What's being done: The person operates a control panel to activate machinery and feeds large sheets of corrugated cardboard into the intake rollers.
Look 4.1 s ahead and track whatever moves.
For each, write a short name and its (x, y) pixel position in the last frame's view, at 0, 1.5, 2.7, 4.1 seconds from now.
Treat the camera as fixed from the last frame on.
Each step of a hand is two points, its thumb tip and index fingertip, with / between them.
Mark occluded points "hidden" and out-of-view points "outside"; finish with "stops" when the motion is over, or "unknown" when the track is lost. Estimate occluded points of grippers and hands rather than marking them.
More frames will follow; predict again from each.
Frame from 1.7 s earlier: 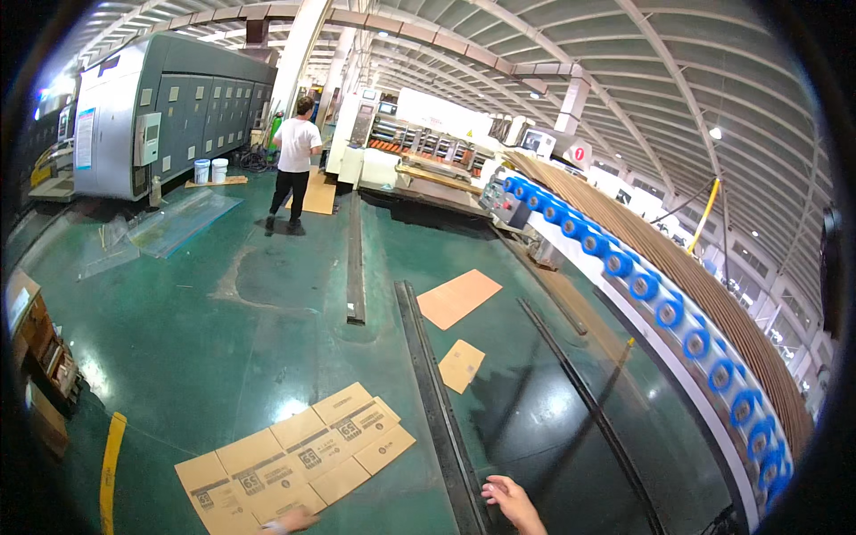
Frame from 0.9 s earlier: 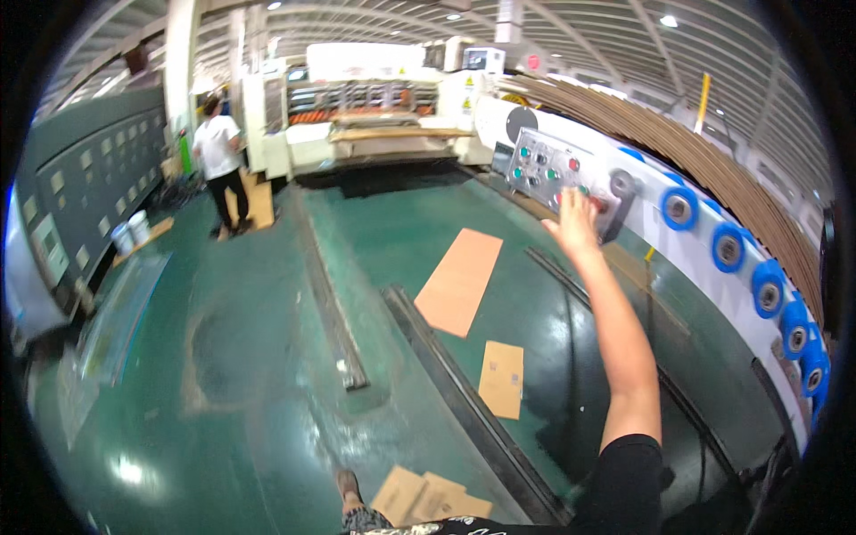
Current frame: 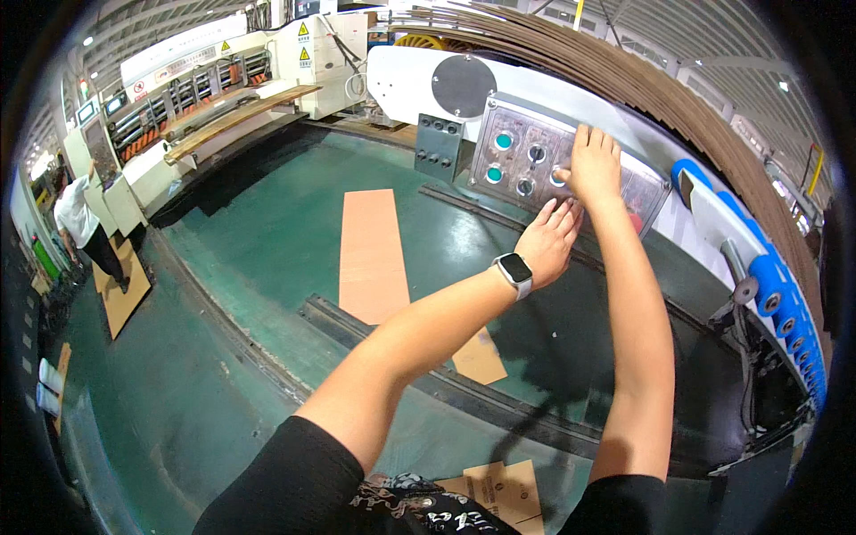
left hand: (568, 254)/(579, 215) (577, 251)/(573, 241) (282, 479)/(276, 484) (296, 136)/(301, 137)
right hand: (565, 172)/(586, 130) (573, 174)/(591, 127) (548, 181)/(567, 130) (525, 193)/(540, 130)

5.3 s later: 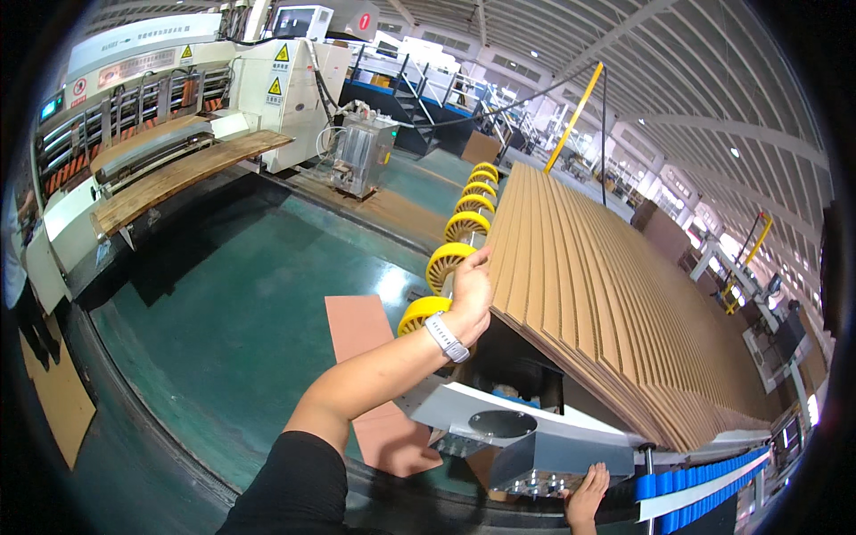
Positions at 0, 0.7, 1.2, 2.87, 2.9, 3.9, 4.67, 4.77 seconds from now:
fanned stack of corrugated cardboard sheets: (602, 294) (606, 326) (625, 325) (628, 339) (627, 342) (623, 347) (585, 312) (591, 305)
left hand: (489, 270)/(495, 248) (471, 285)/(487, 276) (458, 283)/(466, 287) (501, 338)/(493, 327) (502, 339)/(494, 329) (509, 338)/(492, 325) (520, 348)/(500, 339) (518, 348)/(498, 338)

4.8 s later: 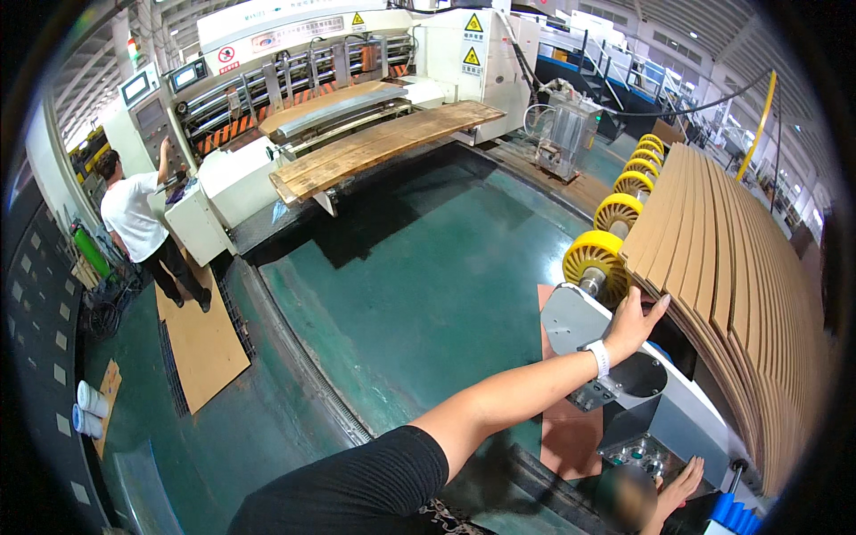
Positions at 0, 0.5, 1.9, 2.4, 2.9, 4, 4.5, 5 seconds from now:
fanned stack of corrugated cardboard sheets: (725, 274) (738, 272) (793, 392) (795, 370) (782, 356) (789, 352) (781, 348) (761, 314)
left hand: (665, 300)/(651, 292) (659, 301)/(644, 290) (640, 272)/(643, 266) (620, 221)/(619, 231) (617, 221)/(618, 227) (604, 246)/(607, 245) (607, 249)/(608, 249) (608, 255)/(609, 250)
right hand: (662, 474)/(697, 458) (686, 466)/(692, 461) (647, 471)/(685, 454) (657, 469)/(687, 453) (649, 471)/(683, 451) (664, 473)/(688, 454) (649, 475)/(685, 456) (668, 466)/(683, 451)

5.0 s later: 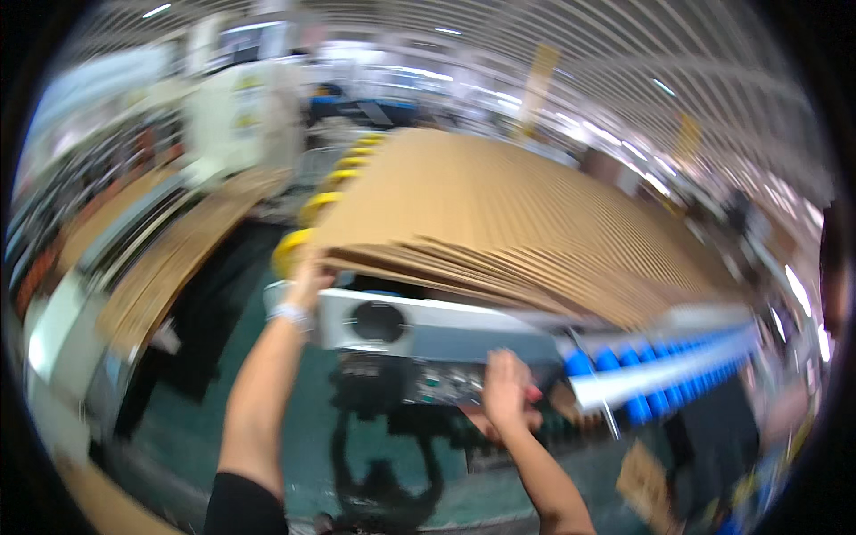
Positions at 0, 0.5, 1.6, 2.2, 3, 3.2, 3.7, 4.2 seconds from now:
fanned stack of corrugated cardboard sheets: (495, 221) (478, 210) (491, 216) (489, 220) (491, 207) (487, 206) (474, 200) (459, 196)
left hand: (320, 245)/(327, 242) (346, 247)/(348, 241) (317, 231)/(334, 238) (311, 199)/(325, 217) (307, 207)/(316, 221) (301, 205)/(313, 220) (279, 201)/(289, 219) (258, 200)/(269, 216)
right hand: (492, 375)/(496, 356) (516, 376)/(516, 357) (482, 399)/(516, 361) (501, 390)/(511, 362) (437, 390)/(458, 352) stops

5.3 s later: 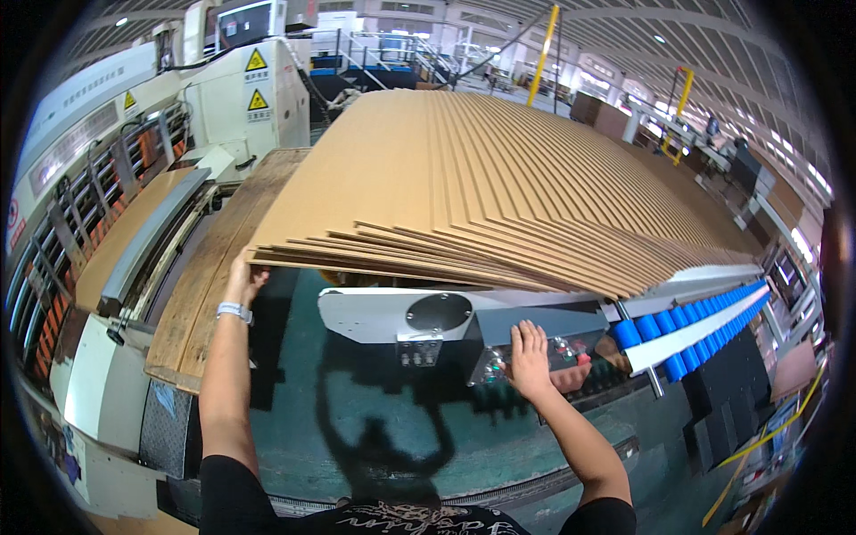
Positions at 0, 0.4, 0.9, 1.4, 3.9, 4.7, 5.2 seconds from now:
fanned stack of corrugated cardboard sheets: (475, 187) (487, 193) (454, 162) stops
left hand: (250, 242)/(262, 249) (221, 241)/(234, 247) (299, 374)/(308, 381) (345, 523)/(351, 532) (152, 493)/(154, 496) (162, 508)/(166, 512) outside
right hand: (505, 363)/(518, 328) (501, 365)/(516, 329) (533, 364)/(547, 322) (543, 361)/(548, 323) unknown

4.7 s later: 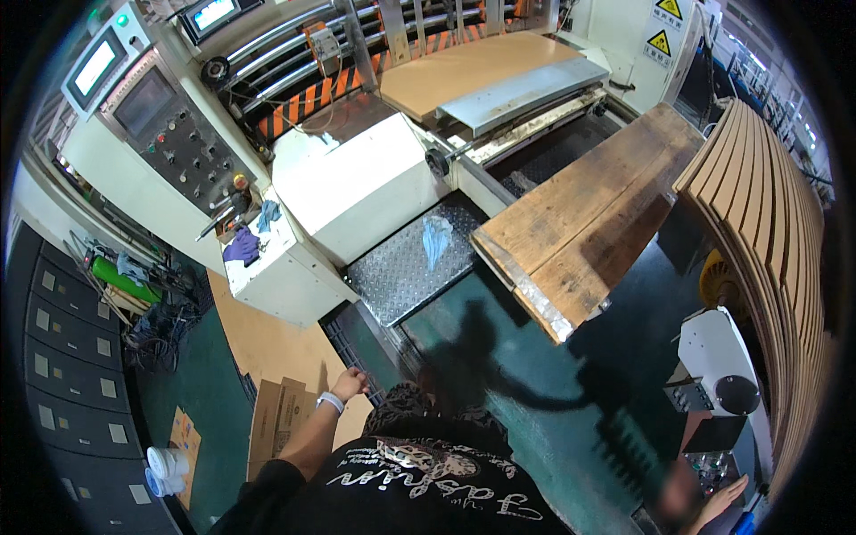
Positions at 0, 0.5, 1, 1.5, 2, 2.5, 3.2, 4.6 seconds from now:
large flat brown cardboard sheet: (471, 68) (471, 68) (471, 68) (471, 68) (471, 68) (461, 67) (456, 35) (534, 103)
left hand: (362, 374)/(363, 379) (315, 380)/(316, 384) (327, 313)/(326, 320) (374, 200)/(377, 207) (410, 133)/(412, 145) (410, 121)/(419, 132) (404, 76)/(414, 87) (400, 152)/(410, 157)
right hand: (728, 475)/(747, 471) (718, 476)/(737, 465) (726, 475)/(746, 463) (597, 422)/(616, 412) (458, 186)/(463, 190) (420, 135)/(426, 141) (431, 76)/(434, 84) (551, 243)/(547, 257)

